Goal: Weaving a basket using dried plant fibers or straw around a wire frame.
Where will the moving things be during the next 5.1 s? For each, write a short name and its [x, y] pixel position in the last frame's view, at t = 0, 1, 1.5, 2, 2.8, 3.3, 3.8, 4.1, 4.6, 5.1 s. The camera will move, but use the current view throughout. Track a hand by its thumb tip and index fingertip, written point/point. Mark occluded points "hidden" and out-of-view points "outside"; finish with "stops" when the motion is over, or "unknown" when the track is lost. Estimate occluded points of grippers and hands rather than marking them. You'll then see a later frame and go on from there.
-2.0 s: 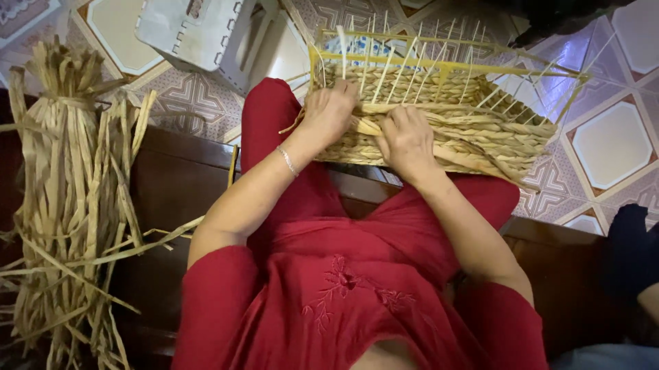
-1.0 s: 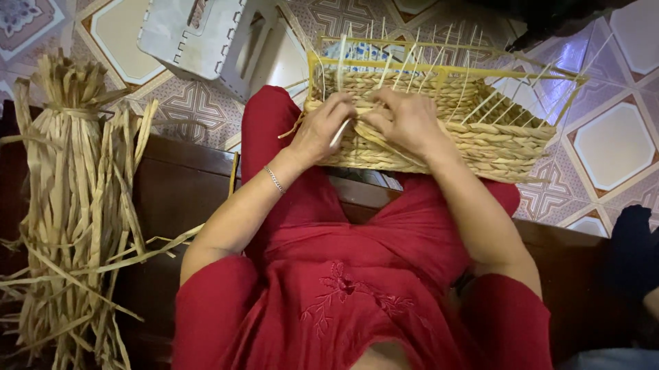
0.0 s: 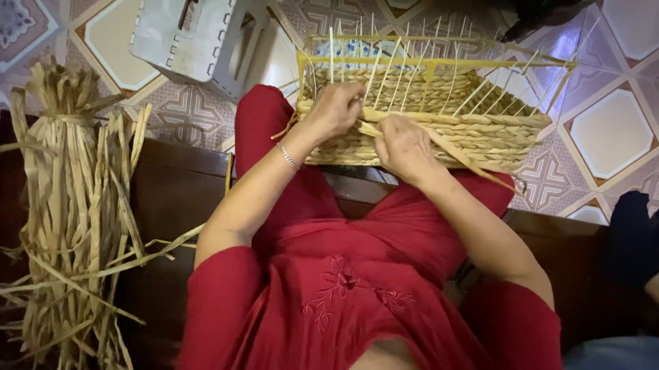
dried fiber weaving strand: [438, 139] [375, 131] [375, 144] [394, 137] [408, 148] [407, 151] [394, 125] [474, 153] [405, 126] [396, 130]
left hand: [355, 105]/[356, 100] [346, 126]/[352, 116] [352, 106]/[345, 98] [369, 109]/[371, 95] [373, 110]/[373, 94] [370, 101]/[364, 93] [372, 105]/[377, 93] [368, 126]/[393, 100] [385, 112]/[389, 97] [379, 112]/[375, 104]
right hand: [379, 137]/[384, 130] [370, 113]/[384, 109] [369, 117]/[386, 120] [398, 149]/[405, 139] [411, 99]/[412, 101] [396, 117]/[404, 118] [401, 136]/[399, 117] [413, 112]/[412, 109] [406, 110]/[407, 100] [401, 123]/[413, 125]

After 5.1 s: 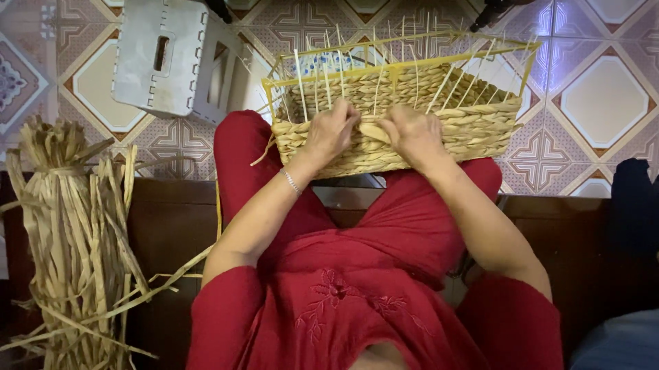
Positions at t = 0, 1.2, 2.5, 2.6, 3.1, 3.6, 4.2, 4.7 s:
dried fiber weaving strand: [375, 132] [471, 139] [411, 120] [393, 128] [419, 125] [470, 103] [446, 62] [430, 46]
left hand: [356, 116]/[350, 109] [375, 138]/[389, 107] [374, 105]/[377, 91] [373, 110]/[379, 99] [373, 125]/[383, 109] [373, 109]/[368, 101] [374, 109]/[369, 105] [382, 125]/[380, 124]
right hand: [377, 123]/[391, 124] [387, 105]/[392, 110] [413, 123]/[426, 99] [388, 151]/[399, 118] [432, 143]/[421, 122] [616, 121]/[581, 99] [396, 109]/[391, 99] [388, 109]/[387, 90]

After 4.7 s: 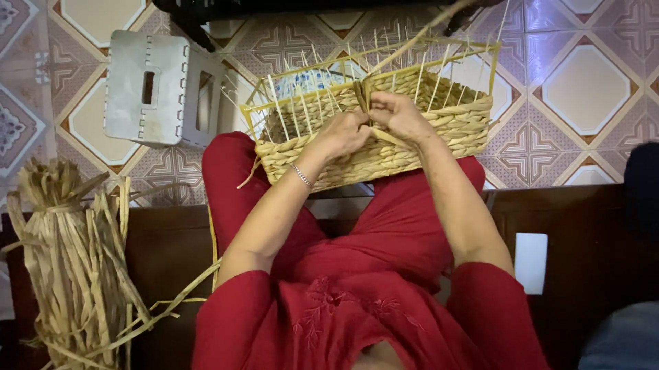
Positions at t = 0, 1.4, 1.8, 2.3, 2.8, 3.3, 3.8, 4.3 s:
woven basket with yellow wire frame: [371, 118] [334, 117] [332, 112] [335, 115] [343, 111] stops
dried fiber weaving strand: [404, 47] [333, 97] [337, 96] [366, 113] [377, 112] [450, 138] [374, 129] [381, 108]
left hand: [364, 128]/[364, 127] [217, 100]/[214, 105] [219, 104]/[217, 110] [225, 107]/[219, 109] [333, 116]/[344, 112] [354, 113]/[351, 108] [338, 126]/[357, 110] [350, 114]/[352, 101]
right hand: [370, 112]/[367, 94] [365, 102]/[359, 110] [366, 114]/[361, 118] [399, 124]/[386, 129] [409, 127]/[399, 132] [540, 137]/[513, 135] [384, 138]/[383, 132] [400, 99]/[402, 95]

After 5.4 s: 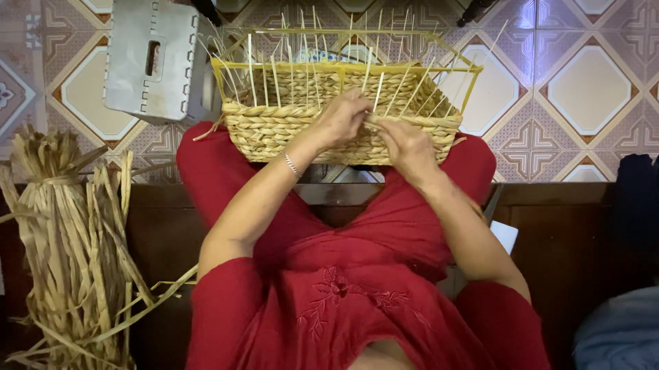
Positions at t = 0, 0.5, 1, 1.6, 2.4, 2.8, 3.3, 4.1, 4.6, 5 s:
woven basket with yellow wire frame: [344, 107] [343, 108] [341, 107] [339, 107] [341, 107] [342, 107] [314, 118] [346, 118] [353, 118] [367, 123]
tied bundle of dried fibers: [66, 259] [66, 259] [66, 259] [66, 259] [66, 259] [66, 259] [66, 259] [101, 285] [178, 253] [187, 254]
dried fiber weaving strand: [379, 123] [462, 115] [384, 118] [381, 120] [445, 129] [448, 143] [406, 147] stops
left hand: [359, 115]/[369, 113] [360, 132]/[365, 126] [365, 116]/[363, 105] [369, 119]/[372, 112] [363, 125]/[361, 113] [373, 109]/[366, 109] [245, 112]/[239, 104] [134, 238]/[98, 249] [165, 219]/[159, 227] [106, 218]/[46, 248]
right hand: [378, 134]/[376, 122] [381, 119]/[390, 122] [391, 115]/[386, 113] [385, 117]/[385, 111] [377, 113]/[384, 111] [383, 127]/[389, 127] [418, 116]/[421, 117] [435, 115]/[436, 116] [432, 117]/[432, 118] [431, 110]/[434, 108]

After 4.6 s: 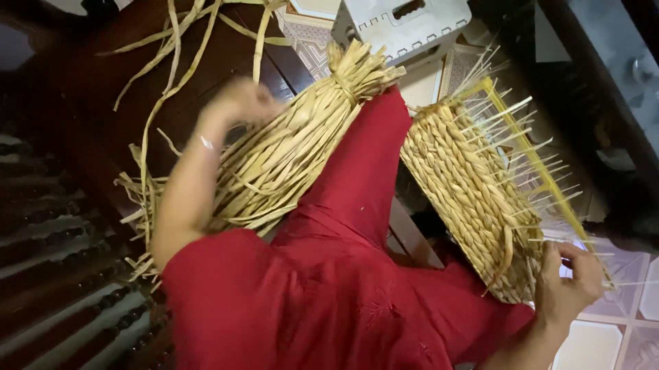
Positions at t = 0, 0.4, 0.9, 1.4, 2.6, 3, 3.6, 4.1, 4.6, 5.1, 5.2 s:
woven basket with yellow wire frame: [486, 193] [488, 205] [480, 201] [499, 203] [499, 203] [499, 203] [499, 203] [520, 201] [517, 203] [504, 199] [510, 199]
dried fiber weaving strand: [507, 247] [507, 247] [507, 247] [507, 247] [507, 247] [507, 247] [507, 247] [507, 247] [613, 312] hidden hidden
long dried fiber strand: [165, 95] [165, 95] [220, 104] [254, 159] [211, 123] [186, 78] [587, 258] outside outside outside outside
long dried fiber strand: [259, 46] [259, 46] [257, 48] [300, 161] [270, 195] [251, 213] [445, 177] [537, 265] stops
left hand: [289, 111]/[271, 110] [237, 59]/[172, 29] [256, 78]/[253, 73] [311, 231]/[320, 224] [304, 73]/[292, 61] [264, 63]/[266, 63] [351, 210]/[359, 186] [511, 218]/[513, 209] [504, 221]/[508, 220] [504, 216]/[513, 212] [509, 214]/[524, 204]
right hand: [555, 257]/[555, 258] [558, 251]/[560, 251] [537, 206]/[539, 211] [458, 215]/[455, 210] [289, 212]/[290, 201] [266, 225]/[297, 224] [603, 239]/[575, 219] outside [546, 247]/[550, 248] [524, 238]/[532, 244] [536, 247]/[550, 251]

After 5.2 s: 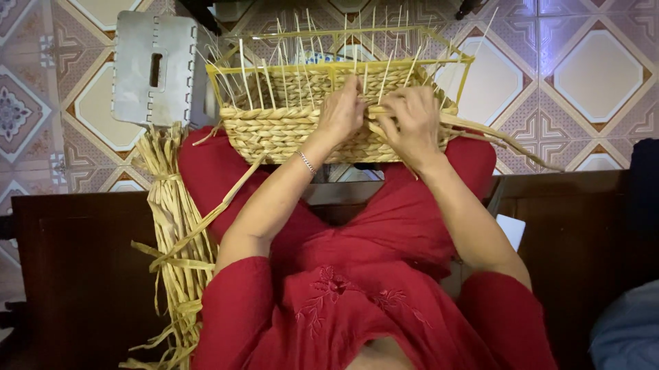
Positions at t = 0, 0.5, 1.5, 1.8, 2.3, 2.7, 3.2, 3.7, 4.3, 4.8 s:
long dried fiber strand: [484, 131] [478, 132] [437, 144] [419, 142] [416, 135] [475, 159] [472, 155] [472, 155] [481, 157] [484, 161]
long dried fiber strand: [221, 206] [221, 206] [221, 206] [221, 206] [246, 186] [280, 157] [392, 137] [467, 160] [544, 182] [537, 167]
left hand: [361, 105]/[358, 89] [367, 107]/[376, 106] [382, 117]/[381, 100] [375, 115]/[370, 113] [299, 161]/[286, 143] [275, 166]/[269, 170] [354, 146]/[352, 132] [342, 135]/[343, 120] [370, 127]/[369, 124] [376, 102]/[377, 86]
right hand: [379, 116]/[386, 109] [399, 126]/[405, 120] [408, 111]/[414, 117] [398, 112]/[420, 118] [429, 116]/[446, 107] [401, 125]/[402, 126] [418, 113]/[405, 114] unknown

